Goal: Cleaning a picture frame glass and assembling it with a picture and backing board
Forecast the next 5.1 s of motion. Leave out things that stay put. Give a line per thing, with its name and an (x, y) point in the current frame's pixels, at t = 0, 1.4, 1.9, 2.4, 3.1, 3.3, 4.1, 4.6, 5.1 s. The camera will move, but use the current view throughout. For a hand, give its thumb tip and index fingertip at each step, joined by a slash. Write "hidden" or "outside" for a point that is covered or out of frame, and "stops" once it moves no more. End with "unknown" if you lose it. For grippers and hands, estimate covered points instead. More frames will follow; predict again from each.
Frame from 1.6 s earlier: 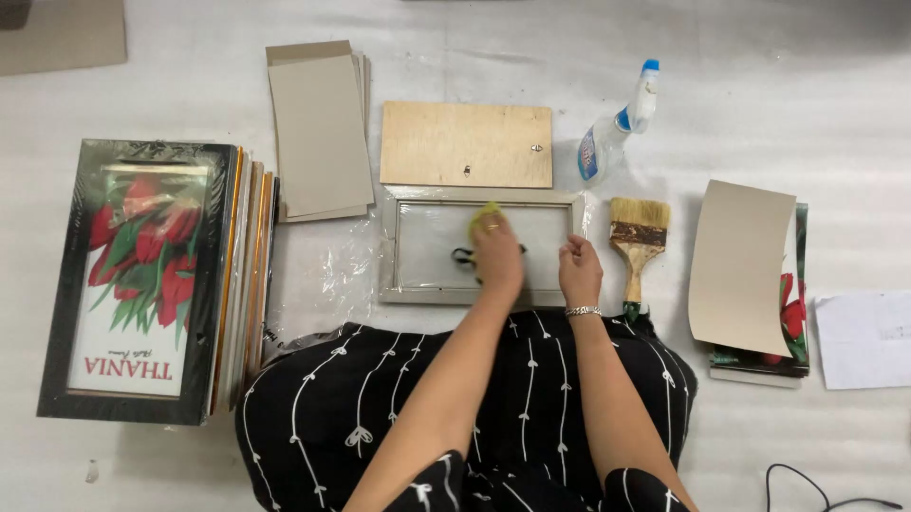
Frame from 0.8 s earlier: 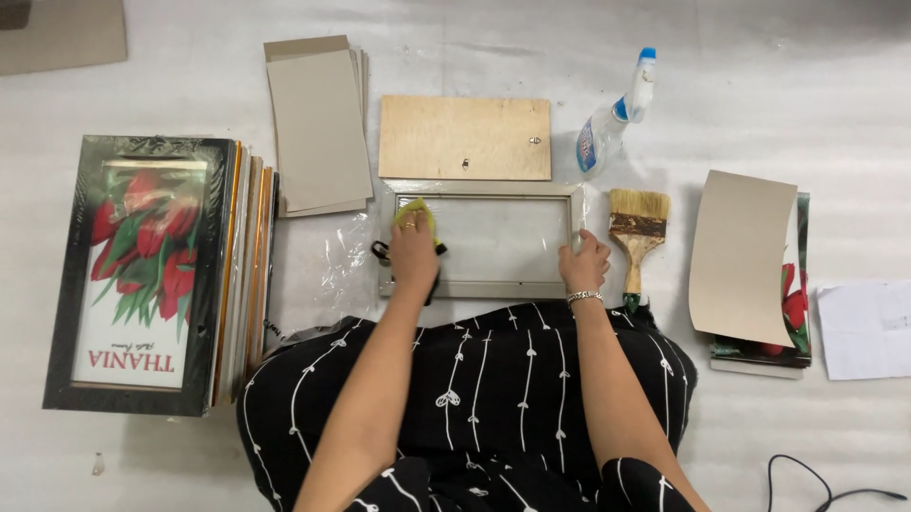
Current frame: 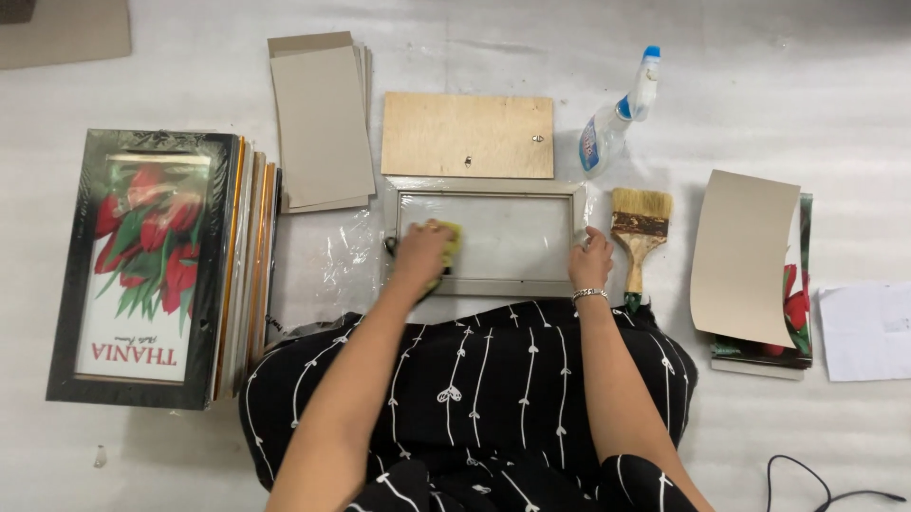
yellow cleaning cloth with black trim: (440, 243) (440, 260) (554, 274) (417, 280) (509, 270) (432, 245) (472, 239) (520, 231) (425, 232)
left hand: (437, 256)/(450, 240) (439, 267)/(446, 254) (556, 278)/(563, 271) (415, 278)/(421, 271) (513, 256)/(521, 255) (432, 253)/(437, 232) (476, 249)/(481, 233) (528, 246)/(531, 221) (432, 235)/(422, 209)
right hand: (578, 250)/(586, 232) (579, 258)/(599, 235) (582, 270)/(595, 243) (575, 270)/(589, 247) stops

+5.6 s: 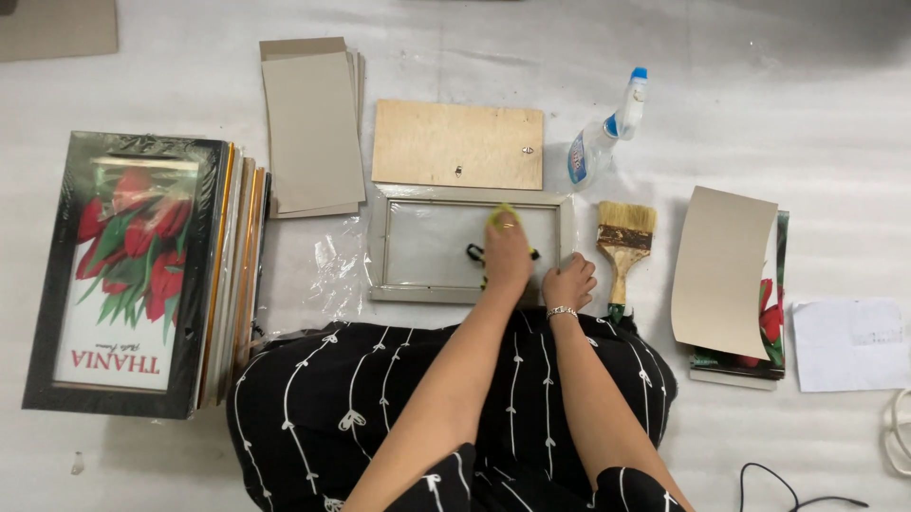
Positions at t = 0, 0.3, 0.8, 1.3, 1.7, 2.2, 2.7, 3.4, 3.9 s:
yellow cleaning cloth with black trim: (503, 229) (536, 233) (422, 235) (506, 247) (418, 256) (535, 262) (422, 263) (484, 275) (428, 274)
left hand: (513, 241)/(511, 218) (537, 256)/(549, 228) (435, 242)/(419, 215) (509, 257)/(513, 246) (418, 252)/(423, 241) (531, 269)/(537, 257) (423, 273)/(435, 256) (485, 276)/(486, 268) (432, 279)/(431, 260)

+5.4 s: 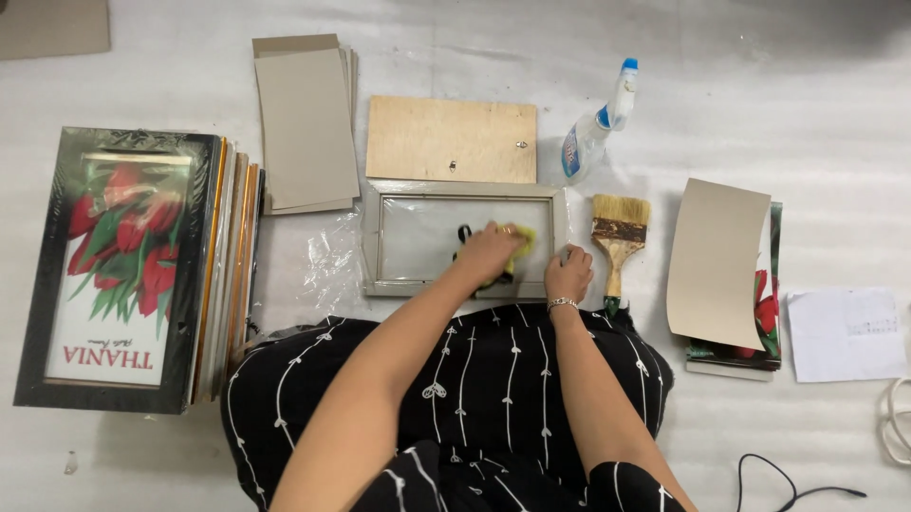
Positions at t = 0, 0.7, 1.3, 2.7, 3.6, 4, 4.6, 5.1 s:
yellow cleaning cloth with black trim: (511, 247) (477, 260) (445, 288) (421, 247) (404, 257) (405, 247) (416, 281) (413, 247)
left hand: (508, 256)/(521, 245) (471, 264)/(490, 256) (438, 288)/(464, 278) (420, 250)/(426, 236) (401, 249)/(395, 223) (410, 244)/(398, 222) (413, 280)/(397, 258) (411, 245)/(403, 212)

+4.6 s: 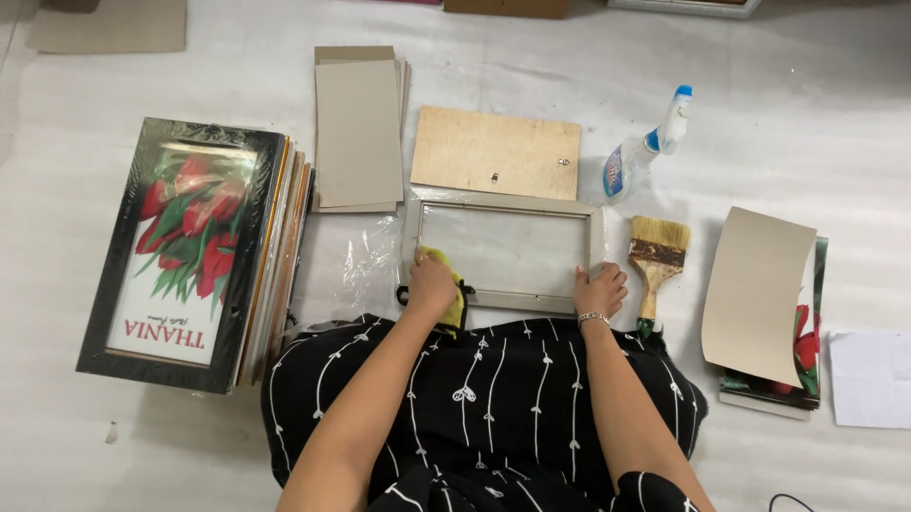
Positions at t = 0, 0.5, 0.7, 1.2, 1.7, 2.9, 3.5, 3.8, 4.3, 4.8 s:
yellow cleaning cloth with black trim: (446, 284) (446, 251) (440, 298) (461, 245) (468, 245) (523, 279) (544, 282) (550, 240) (556, 268) (561, 244)
left hand: (443, 283)/(429, 261) (444, 249)/(439, 217) (433, 301)/(444, 273) (455, 250)/(472, 224) (460, 244)/(478, 239) (515, 282)/(534, 276) (538, 285)/(553, 277) (557, 241)/(564, 234) (564, 270)/(569, 266) (574, 247)/(578, 240)

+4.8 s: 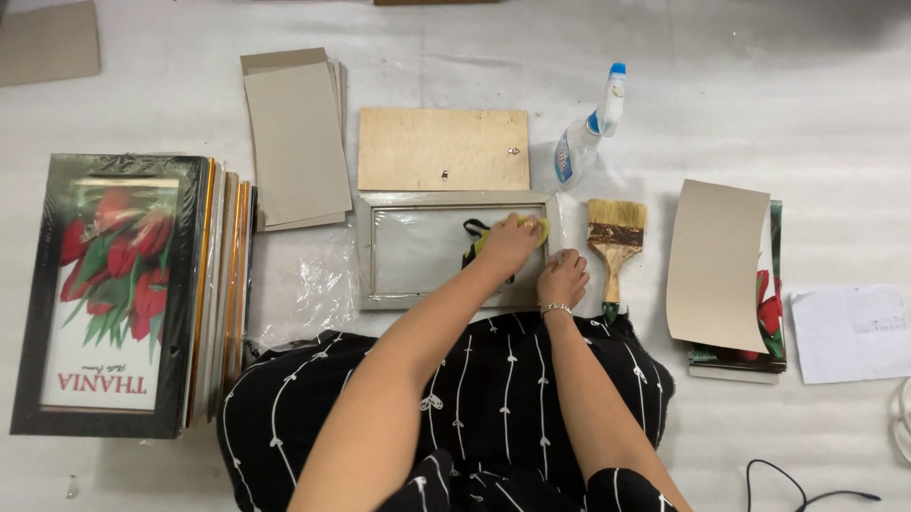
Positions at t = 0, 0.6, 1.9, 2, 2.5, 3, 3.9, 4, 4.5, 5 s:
yellow cleaning cloth with black trim: (518, 236) (466, 226) (408, 231) (414, 244) (395, 250) (403, 289) (531, 238) (522, 241) (418, 263) (513, 269)
left hand: (531, 239)/(535, 230) (468, 234)/(484, 220) (415, 234)/(421, 214) (417, 245)/(419, 227) (395, 240)/(390, 224) (401, 290)/(385, 263) (539, 241)/(541, 226) (523, 250)/(534, 231) (414, 256)/(402, 239) (522, 264)/(522, 260)

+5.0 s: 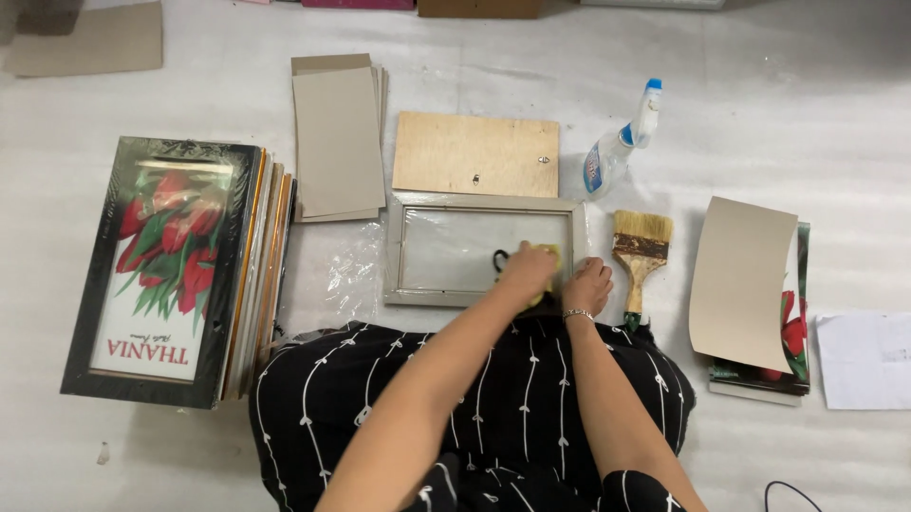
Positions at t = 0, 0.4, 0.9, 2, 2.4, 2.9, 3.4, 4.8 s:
yellow cleaning cloth with black trim: (538, 270) (423, 276) (556, 267) (547, 298) (423, 290) (435, 233) (451, 283) (532, 267)
left hand: (547, 266)/(547, 263) (424, 260)/(427, 246) (565, 268)/(569, 259) (558, 287)/(557, 281) (429, 287)/(435, 278) (436, 213)/(435, 208) (455, 269)/(466, 259) (538, 253)/(550, 247)

